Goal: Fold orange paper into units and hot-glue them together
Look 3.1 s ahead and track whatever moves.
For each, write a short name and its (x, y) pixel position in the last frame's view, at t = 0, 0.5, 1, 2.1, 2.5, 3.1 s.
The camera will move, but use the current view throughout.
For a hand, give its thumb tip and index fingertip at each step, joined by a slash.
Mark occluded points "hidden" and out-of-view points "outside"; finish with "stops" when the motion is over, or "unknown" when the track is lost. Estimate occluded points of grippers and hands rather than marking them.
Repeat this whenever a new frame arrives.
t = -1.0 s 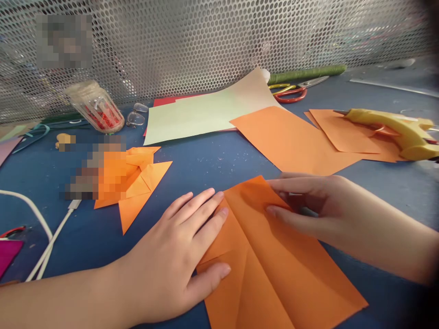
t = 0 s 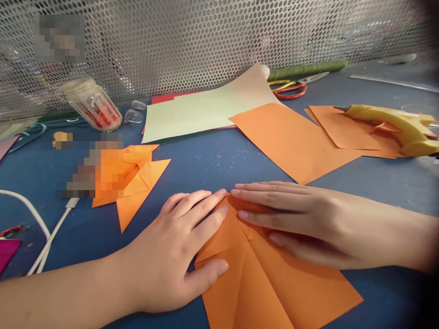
creased orange paper sheet: (264, 265) (263, 264) (264, 265) (264, 263) (264, 265) (250, 266)
left hand: (217, 249)/(227, 211) (217, 250)/(227, 214) (216, 247)/(228, 213) (224, 262)/(237, 215) (222, 259)/(237, 216) (212, 235)/(221, 229)
right hand: (269, 227)/(237, 220) (262, 222)/(235, 219) (260, 218)/(232, 217) (281, 225)/(242, 227) unknown

